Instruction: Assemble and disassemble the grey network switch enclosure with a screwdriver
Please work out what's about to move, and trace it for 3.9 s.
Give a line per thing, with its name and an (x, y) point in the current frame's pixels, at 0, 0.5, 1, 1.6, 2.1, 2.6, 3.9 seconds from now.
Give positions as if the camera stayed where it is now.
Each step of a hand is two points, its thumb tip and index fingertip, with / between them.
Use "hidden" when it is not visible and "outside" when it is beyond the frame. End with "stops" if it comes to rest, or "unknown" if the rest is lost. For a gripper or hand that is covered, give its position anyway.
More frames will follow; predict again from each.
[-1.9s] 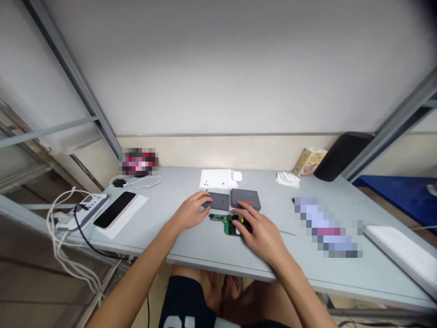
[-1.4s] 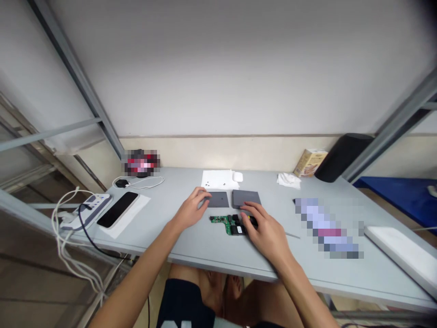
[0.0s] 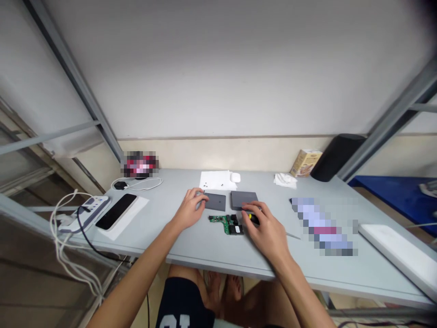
black and yellow screwdriver: (256, 220) (253, 220) (253, 220) (253, 221) (251, 221) (251, 222) (245, 222)
green circuit board: (227, 223) (227, 223) (227, 223) (227, 223) (227, 223) (227, 223) (224, 209)
left hand: (205, 201)/(210, 202) (206, 206)/(207, 206) (208, 206)/(207, 207) (207, 206)/(208, 207) (205, 206)/(208, 207) (205, 205)/(208, 207) (203, 201)/(206, 193)
right hand: (244, 212)/(242, 210) (242, 213)/(241, 207) (242, 214)/(240, 205) (242, 214)/(240, 206) (241, 215)/(239, 207) (242, 215)/(239, 208) (229, 219)/(228, 210)

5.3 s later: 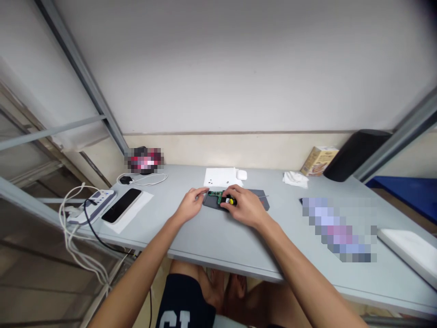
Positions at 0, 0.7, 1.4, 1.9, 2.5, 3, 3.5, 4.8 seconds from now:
black and yellow screwdriver: (236, 200) (242, 194) (243, 176) (245, 175) (250, 173) (248, 174) (248, 175) (239, 173)
left hand: (202, 195)/(209, 189) (205, 194)/(211, 190) (229, 212)/(234, 195) (231, 211)/(234, 195) (230, 211)/(235, 195) (219, 182)/(224, 186) (217, 182)/(221, 185) (225, 193)/(226, 195)
right hand: (223, 203)/(222, 198) (234, 194)/(228, 188) (236, 169)/(238, 174) (240, 168)/(241, 174) (246, 164)/(246, 172) (245, 165)/(245, 173) (246, 165)/(245, 174) (237, 169)/(235, 167)

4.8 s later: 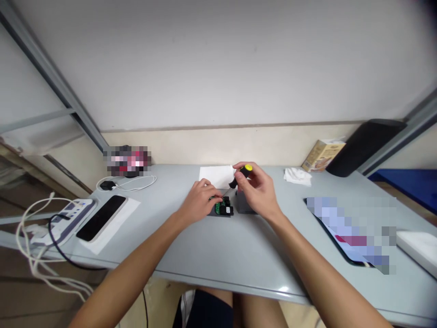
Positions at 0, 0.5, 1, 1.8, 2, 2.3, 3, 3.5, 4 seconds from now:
black and yellow screwdriver: (238, 178) (238, 181) (238, 182) (235, 181) (240, 182) (240, 180) (238, 181) (237, 183) (228, 181)
left hand: (222, 198)/(223, 200) (228, 225)/(232, 198) (228, 221)/(234, 197) (231, 218)/(233, 198) (230, 218)/(233, 198) (226, 208)/(232, 194) (227, 174)/(226, 178) (221, 195)/(226, 195) (229, 189)/(230, 192)
right hand: (236, 173)/(234, 170) (234, 176)/(233, 175) (233, 176)/(232, 176) (236, 179)/(228, 174) (234, 177)/(238, 174) (236, 173)/(239, 171) (231, 176)/(235, 175) (230, 178)/(232, 176) (224, 181)/(224, 170)

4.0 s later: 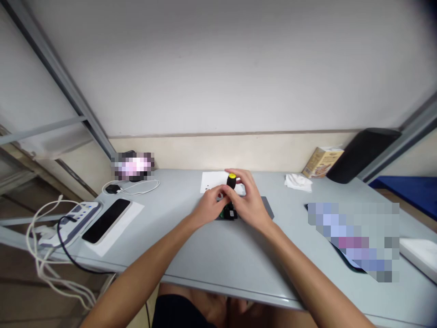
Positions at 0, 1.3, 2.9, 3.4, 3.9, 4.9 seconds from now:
black and yellow screwdriver: (231, 185) (217, 188) (225, 196) (222, 194) (221, 191) (245, 183)
left hand: (232, 193)/(232, 196) (229, 190)/(224, 200) (235, 202)/(228, 210) (233, 199)/(227, 207) (233, 195)/(227, 204) (240, 228)/(237, 199)
right hand: (226, 186)/(226, 175) (216, 221)/(215, 222) unknown

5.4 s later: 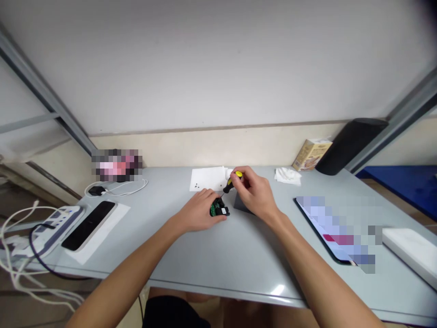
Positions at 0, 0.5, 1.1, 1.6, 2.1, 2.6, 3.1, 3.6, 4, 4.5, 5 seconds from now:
black and yellow screwdriver: (231, 184) (246, 172) (246, 173) (248, 172) (247, 173) (248, 173) (246, 175) (244, 176) (247, 172) stops
left hand: (226, 219)/(223, 202) (222, 219)/(219, 202) (220, 221)/(219, 203) (196, 206)/(195, 202) (194, 206)/(194, 203) (196, 205)/(195, 206) (194, 200)/(197, 202) (199, 205)/(200, 207) (217, 206)/(213, 194) (223, 228)/(224, 207) (224, 219)/(222, 202)
right hand: (231, 176)/(231, 176) (258, 158)/(255, 164) (260, 158)/(256, 164) (263, 157)/(259, 163) (262, 158)/(258, 164) (263, 157)/(259, 164) (260, 159)/(257, 166) (258, 160)/(254, 167) (261, 158)/(258, 165) (263, 157)/(259, 165) (265, 157)/(261, 165)

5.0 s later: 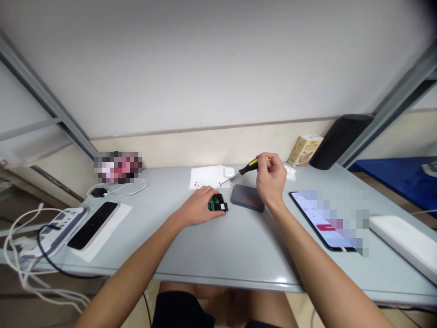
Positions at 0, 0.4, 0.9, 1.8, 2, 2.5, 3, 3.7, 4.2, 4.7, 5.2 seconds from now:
black and yellow screwdriver: (246, 169) (239, 171) (237, 174) (238, 173) (237, 174) (236, 174) (236, 175) (232, 175) (230, 179) (228, 180) (224, 181)
left hand: (224, 215)/(221, 199) (219, 197)/(216, 192) (216, 193)/(213, 194) (210, 191)/(212, 192) (211, 191)/(211, 194) (211, 191)/(212, 194) (210, 192)/(213, 194) (216, 200)/(218, 193) (221, 216)/(225, 196) stops
right hand: (259, 154)/(257, 162) (252, 157)/(249, 164) (248, 159)/(245, 166) (250, 159)/(247, 165) (250, 160)/(247, 165) (249, 160)/(247, 165) (248, 160)/(246, 165) (231, 167)/(231, 161) (226, 172)/(226, 165) (224, 175)/(223, 168) (220, 179)/(218, 169)

